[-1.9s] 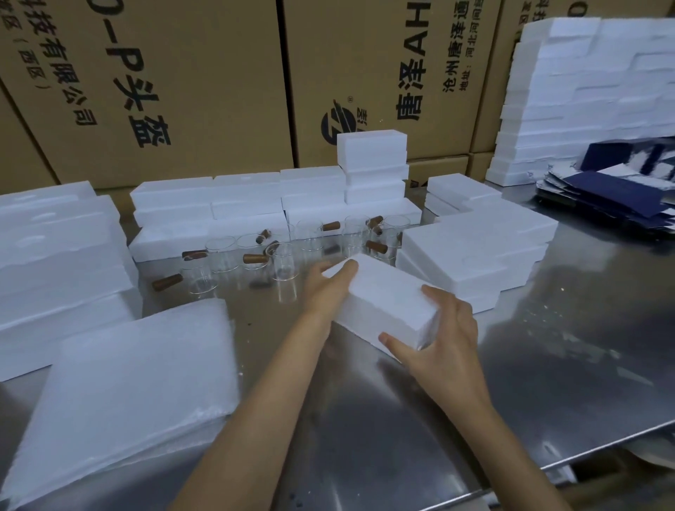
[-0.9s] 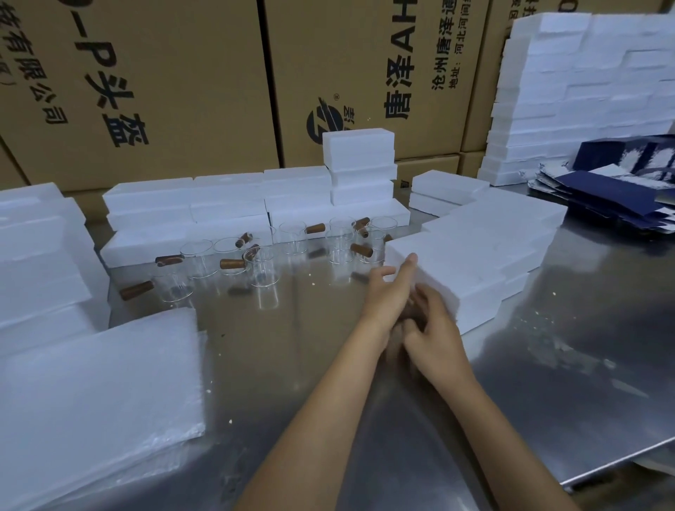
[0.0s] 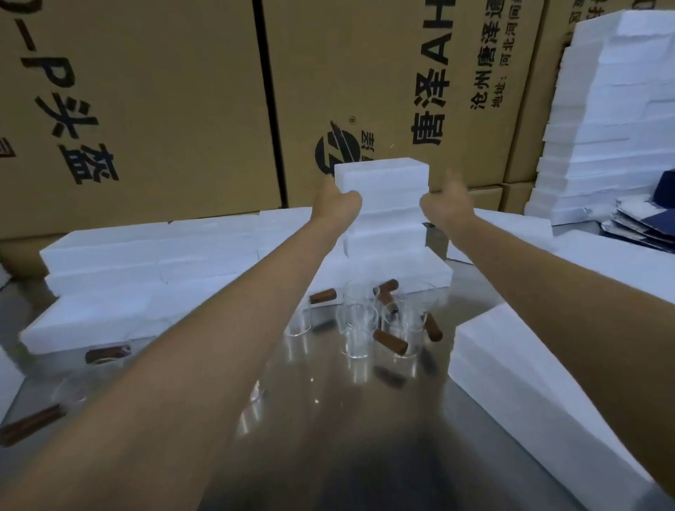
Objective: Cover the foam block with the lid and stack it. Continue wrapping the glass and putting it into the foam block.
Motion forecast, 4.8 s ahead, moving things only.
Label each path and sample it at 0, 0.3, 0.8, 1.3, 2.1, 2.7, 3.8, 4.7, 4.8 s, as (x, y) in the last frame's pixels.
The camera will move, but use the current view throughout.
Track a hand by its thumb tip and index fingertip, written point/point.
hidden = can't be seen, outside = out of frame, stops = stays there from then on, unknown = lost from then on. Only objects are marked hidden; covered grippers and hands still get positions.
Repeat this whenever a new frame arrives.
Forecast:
white foam base block: (384, 202) (384, 200) (367, 214) outside outside stops
white foam lid: (382, 175) (382, 176) (366, 174) outside (316, 451) (303, 458) stops
glass cup with wooden handle: (239, 366) (239, 366) (239, 366) (239, 366) (239, 366) (203, 383) outside (241, 426) (250, 419)
bubble wrap sheet: outside outside outside outside outside outside outside (99, 449) (112, 433)
left hand: (352, 197)/(348, 177) (350, 201)/(355, 190) (284, 220)/(321, 185) outside (211, 460)/(195, 496) outside outside outside outside
right hand: (429, 199)/(438, 183) (418, 193)/(417, 175) (432, 194)/(426, 169) outside (378, 412)/(367, 386) (167, 381)/(201, 352) outside outside (294, 509)/(262, 507)

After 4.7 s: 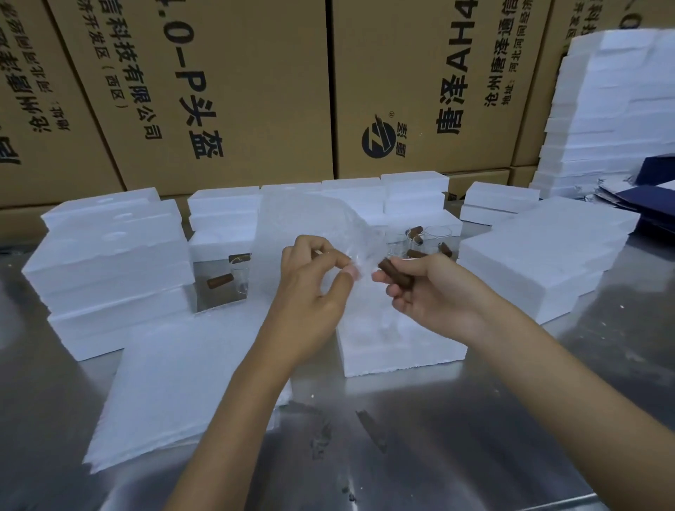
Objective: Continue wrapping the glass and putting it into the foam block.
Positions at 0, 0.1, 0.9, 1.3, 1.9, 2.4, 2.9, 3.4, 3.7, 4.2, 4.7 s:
glass cup with wooden handle: (359, 248) (363, 244) (355, 257) (364, 268) (356, 291) (330, 266) (298, 248) (374, 277) (370, 272) (383, 349) (375, 359)
bubble wrap sheet: (311, 242) (314, 239) (321, 238) (370, 275) (359, 291) (333, 259) (311, 229) (382, 262) (372, 265) (384, 348) (376, 358)
left hand: (351, 264)/(361, 274) (342, 264)/(355, 273) (351, 278)/(364, 293) (311, 270)/(307, 256) (316, 258)/(339, 249) (304, 251)/(316, 237) (283, 240)/(291, 229) (374, 290)/(354, 247) (372, 279)/(361, 260) (385, 348)/(385, 333) (361, 359)/(371, 346)
right hand: (388, 263)/(375, 266) (390, 259)/(377, 260) (373, 274)/(362, 277) (394, 275)/(372, 258) (373, 312)/(347, 288) (342, 258)/(320, 254) (376, 255)/(384, 245) (383, 255)/(398, 263) (389, 268)/(381, 249) (398, 345)/(401, 332) (376, 379)/(376, 366)

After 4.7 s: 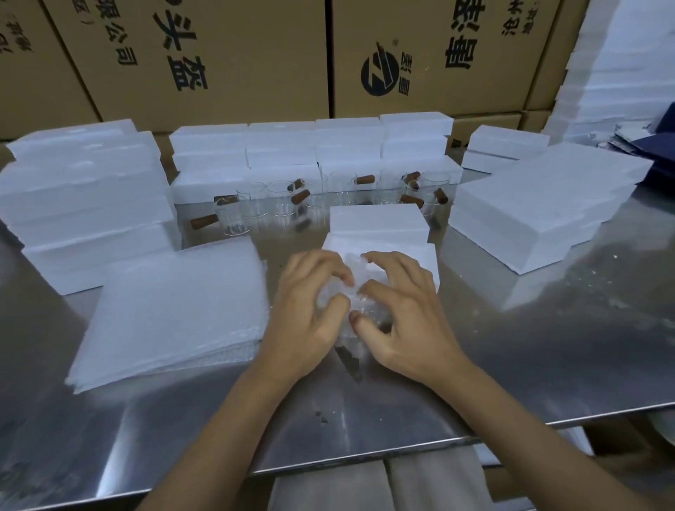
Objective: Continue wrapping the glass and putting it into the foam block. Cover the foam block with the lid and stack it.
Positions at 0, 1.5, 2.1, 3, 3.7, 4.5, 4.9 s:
white foam base block: (383, 269) (378, 266) (374, 267) (374, 280) (371, 286) (208, 140) (99, 127)
white foam lid: (378, 222) (378, 222) (377, 200) (378, 243) (379, 249) (200, 91) (93, 102)
glass cup with wooden handle: (354, 295) (364, 245) (363, 244) hidden hidden hidden hidden
bubble wrap sheet: (354, 293) (364, 243) (360, 242) hidden hidden hidden hidden
left hand: (340, 294)/(351, 282) (364, 245)/(353, 220) (317, 196)/(331, 189) (333, 230)/(334, 218) (325, 233)/(333, 218) (140, 62)/(105, 49) (35, 75)/(5, 75)
right hand: (355, 315)/(357, 304) (408, 261)/(405, 258) (437, 206)/(417, 208) (435, 228)/(438, 236) (388, 284)/(430, 237) (220, 124)/(240, 92) (134, 130)/(137, 114)

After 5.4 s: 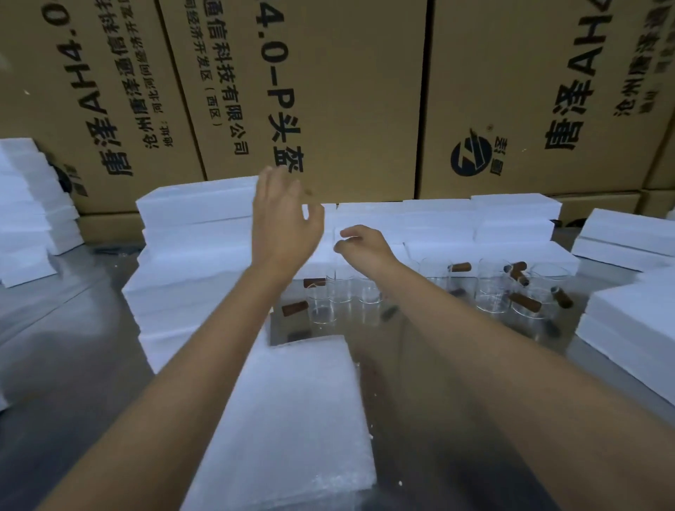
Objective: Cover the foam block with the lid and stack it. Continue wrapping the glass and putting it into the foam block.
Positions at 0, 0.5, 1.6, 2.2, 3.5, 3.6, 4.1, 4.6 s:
white foam base block: (516, 208) (516, 208) (523, 207) (582, 156) (536, 442) (533, 448) stops
white foam lid: (439, 211) (439, 211) (429, 197) hidden (514, 276) stops
bubble wrap sheet: (290, 421) (290, 421) (290, 421) (290, 421) (290, 421) (290, 421) (281, 430) (340, 407)
white foam slab: (514, 231) (514, 231) (514, 233) (551, 211) (604, 262) stops
left hand: (306, 203)/(306, 198) (430, 249)/(428, 233) (498, 234)/(486, 201) (546, 180)/(532, 142) (435, 374)/(416, 393) (391, 341)/(394, 352) (336, 381)/(321, 389) (397, 338)/(391, 348)
right hand: (336, 242)/(339, 233) (474, 250)/(476, 237) (543, 199)/(546, 210) (612, 152)/(619, 162) (546, 381)/(600, 418) (555, 361)/(590, 393) (524, 304)/(530, 300) (519, 306)/(525, 323)

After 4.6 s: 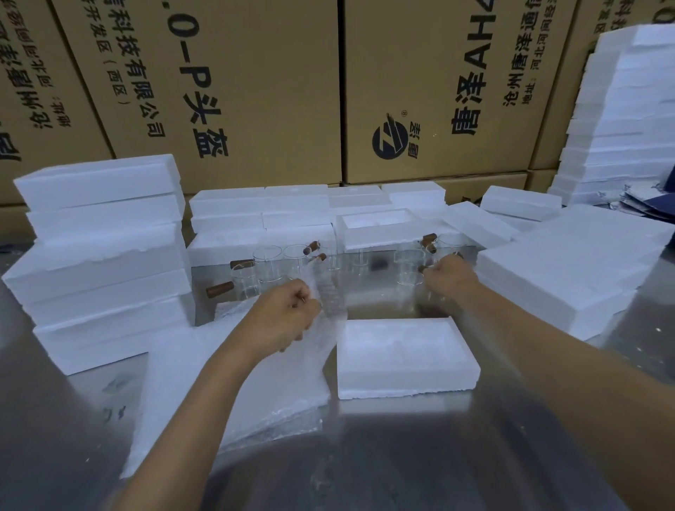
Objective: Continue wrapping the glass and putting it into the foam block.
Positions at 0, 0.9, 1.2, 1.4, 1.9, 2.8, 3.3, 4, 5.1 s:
glass cup with wooden handle: (408, 267) (375, 282) (378, 262) (369, 264) (360, 302) (380, 293) (394, 360) (385, 360) (369, 301)
bubble wrap sheet: (248, 363) (353, 282) (344, 266) (350, 267) (379, 305) (409, 262) (399, 344) (387, 359) (370, 299)
left hand: (312, 303)/(308, 313) (359, 281)/(373, 277) (311, 226)/(299, 192) (330, 241)/(309, 215) (373, 272)/(356, 254) (372, 273)/(378, 267) (413, 396)/(419, 356) (375, 364)/(386, 367) (375, 310)/(347, 277)
right hand: (424, 270)/(431, 283) (414, 289)/(411, 306) (415, 292)/(412, 303) (404, 300)/(382, 292) (376, 327)/(359, 321) (401, 272)/(409, 266) (407, 341)/(446, 365) (388, 377)/(384, 371) (445, 322)/(451, 298)

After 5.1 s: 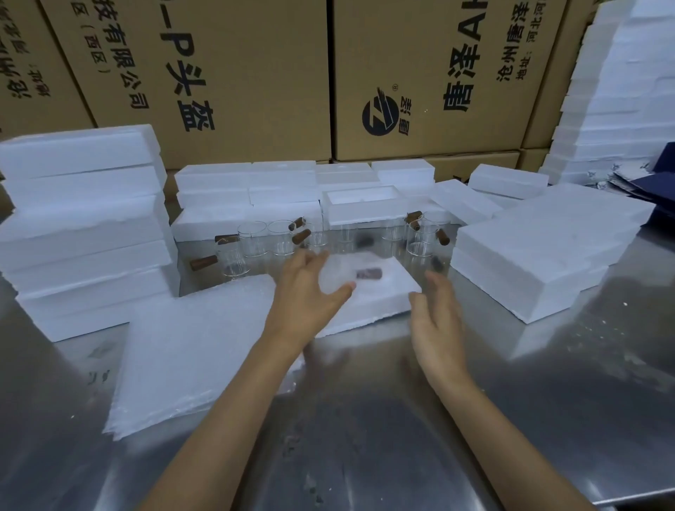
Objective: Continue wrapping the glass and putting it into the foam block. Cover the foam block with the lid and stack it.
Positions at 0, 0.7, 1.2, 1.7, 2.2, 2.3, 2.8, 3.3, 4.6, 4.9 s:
white foam base block: (361, 295) (361, 295) (361, 295) (361, 295) (361, 295) (361, 295) (354, 305) (197, 204) (77, 208) (77, 208)
white foam lid: (364, 203) (366, 202) (371, 182) (349, 272) (351, 263) (349, 259) (351, 269) (189, 160) (70, 164) (70, 164)
left hand: (351, 281)/(326, 250) (326, 194)/(327, 207) (309, 171)/(314, 189) (304, 259)/(299, 250) (311, 245)/(305, 240) (308, 241)/(304, 236) (305, 260)/(304, 251) (115, 134)/(109, 129) (181, 144)/(184, 141) (327, 186)/(331, 176)
right hand: (418, 293)/(426, 271) (416, 188)/(416, 188) (426, 165)/(414, 185) (389, 257)/(397, 253) (387, 246)/(392, 241) (387, 243)/(392, 237) (382, 257)/(383, 269) (223, 152)/(241, 174) (205, 177)/(226, 163) (336, 204)/(350, 182)

